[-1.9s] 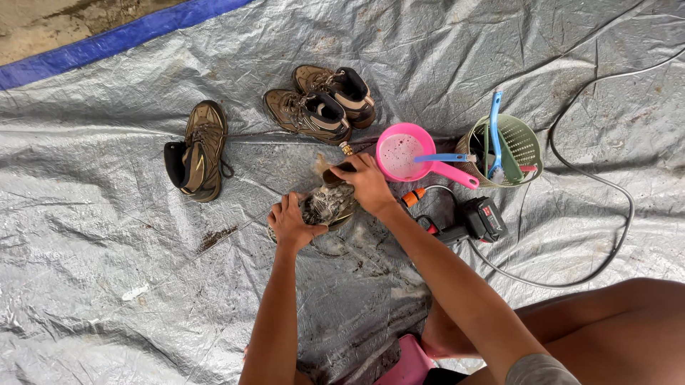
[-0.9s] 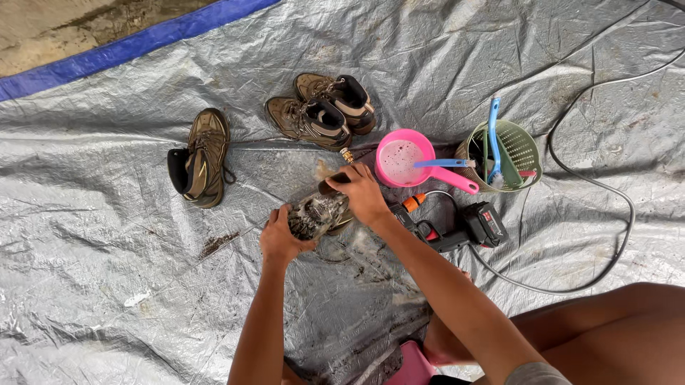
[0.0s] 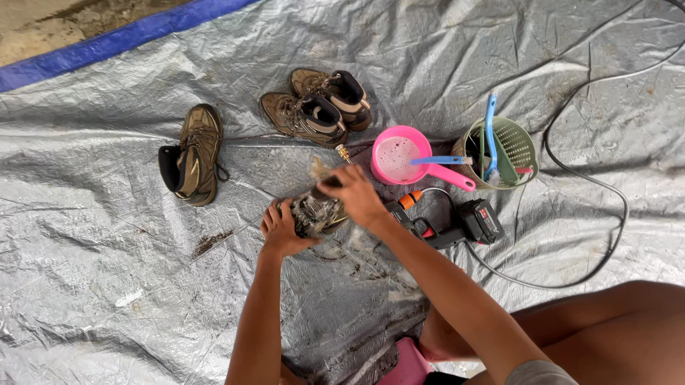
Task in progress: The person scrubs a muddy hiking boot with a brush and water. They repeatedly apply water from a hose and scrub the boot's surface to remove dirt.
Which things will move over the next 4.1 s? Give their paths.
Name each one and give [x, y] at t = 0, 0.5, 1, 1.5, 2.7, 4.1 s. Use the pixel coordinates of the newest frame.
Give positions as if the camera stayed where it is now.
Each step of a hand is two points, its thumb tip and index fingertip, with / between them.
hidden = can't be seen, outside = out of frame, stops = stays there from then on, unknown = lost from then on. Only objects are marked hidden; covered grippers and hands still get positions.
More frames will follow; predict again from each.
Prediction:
dark hand scrub brush: [326, 187] [336, 179] [338, 178] [337, 179] [309, 206] [319, 189]
right hand: [338, 194]/[320, 191] [349, 186]/[331, 181] [350, 188]/[332, 182] [353, 185]/[330, 176] [308, 213]/[296, 205] [327, 192]/[307, 189]

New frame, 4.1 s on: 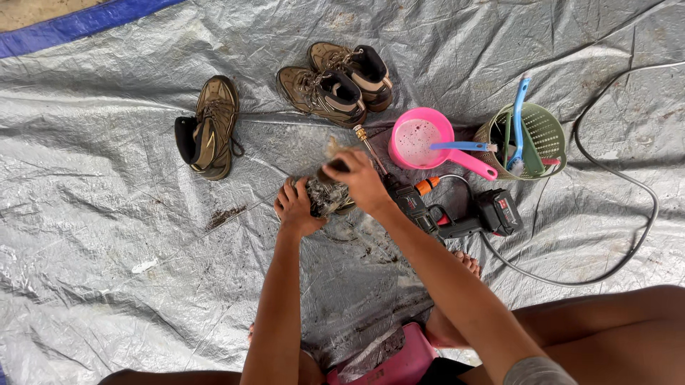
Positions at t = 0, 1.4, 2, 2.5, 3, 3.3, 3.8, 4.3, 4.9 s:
dark hand scrub brush: [334, 169] [322, 184] [332, 189] [351, 172] [352, 172] [325, 196] [333, 180] [345, 171] [349, 158]
right hand: [343, 172]/[322, 168] [324, 190]/[314, 189] [341, 197]/[319, 195] [359, 180]/[342, 176] [361, 177]/[344, 172] [336, 200]/[315, 197] [344, 186]/[324, 186] [355, 178]/[336, 174] [365, 168]/[345, 157]

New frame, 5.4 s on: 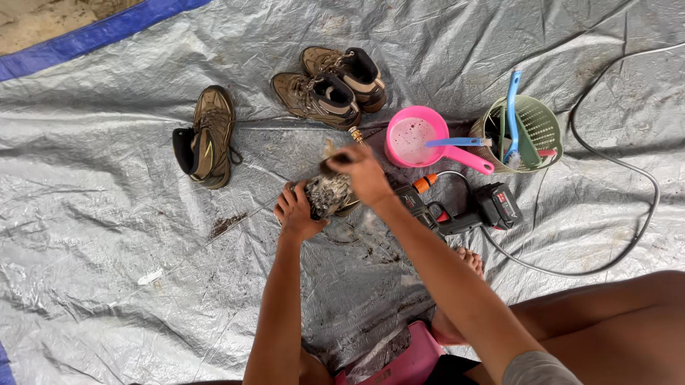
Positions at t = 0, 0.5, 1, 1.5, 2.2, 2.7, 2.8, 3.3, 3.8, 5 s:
dark hand scrub brush: [336, 164] [339, 161] [332, 167] [351, 155] [354, 165] [359, 171] [350, 156] [355, 168] [354, 173] [348, 158]
left hand: [329, 221]/[297, 181] [330, 221]/[297, 181] [333, 220]/[298, 183] [331, 220]/[308, 178] [343, 197]/[327, 174] stops
right hand: [340, 174]/[326, 164] [350, 174]/[331, 166] [340, 176]/[322, 169] [348, 173]/[345, 144] [352, 176]/[349, 149] [355, 184]/[354, 157] [346, 170]/[346, 142] [353, 179]/[350, 155] [352, 184]/[347, 163] [346, 168]/[342, 147]

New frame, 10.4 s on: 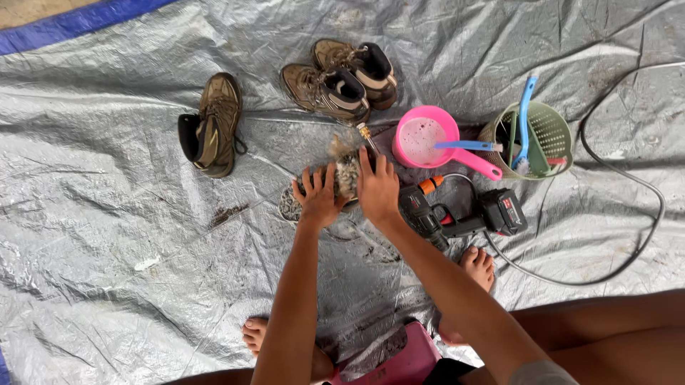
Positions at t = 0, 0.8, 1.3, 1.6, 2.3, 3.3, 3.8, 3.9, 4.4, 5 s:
dark hand scrub brush: [368, 164] [354, 146] [355, 146] [365, 167] [357, 150] [350, 160] [334, 157] [335, 157] [332, 167] [352, 170]
soapy muddy hiking boot: [334, 186] [332, 186] [332, 186] [334, 185] [331, 186] [328, 188] [321, 192] stops
left hand: [348, 192]/[331, 162] [349, 191]/[331, 163] [348, 190]/[330, 162] [350, 191]/[332, 162] [349, 191]/[331, 161] [344, 194]/[327, 163] [337, 205]/[317, 169] [335, 204]/[315, 170] [331, 209]/[310, 174] [332, 209]/[311, 174]
right hand: [360, 170]/[363, 148] [349, 153]/[349, 133] [350, 157]/[349, 133] [360, 180]/[360, 152] [353, 161]/[351, 136] [347, 172]/[341, 146] [331, 165]/[323, 142] [330, 166]/[324, 145] [330, 174]/[320, 155] [350, 182]/[343, 158]

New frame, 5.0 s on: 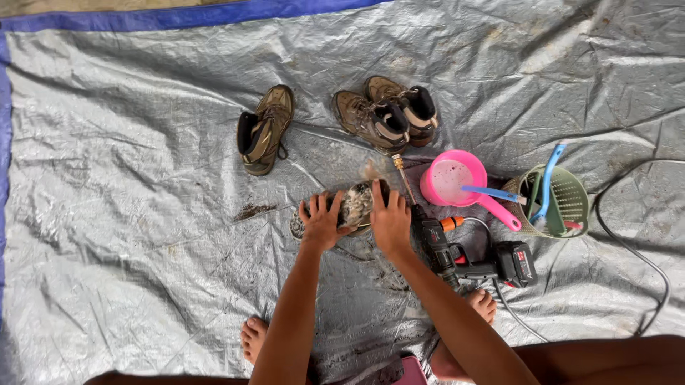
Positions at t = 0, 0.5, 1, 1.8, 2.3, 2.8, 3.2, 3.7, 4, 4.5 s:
dark hand scrub brush: [381, 194] [377, 196] [374, 194] [365, 173] [364, 180] [367, 184] [371, 195] [373, 206] [356, 178] [348, 185]
right hand: [377, 205]/[375, 181] [373, 209]/[373, 185] [367, 208]/[368, 182] [359, 180]/[358, 162] [360, 185]/[357, 167] [362, 189]/[360, 171] [367, 204]/[365, 184] [371, 217]/[368, 195] [352, 187]/[349, 166] [345, 194]/[341, 174]

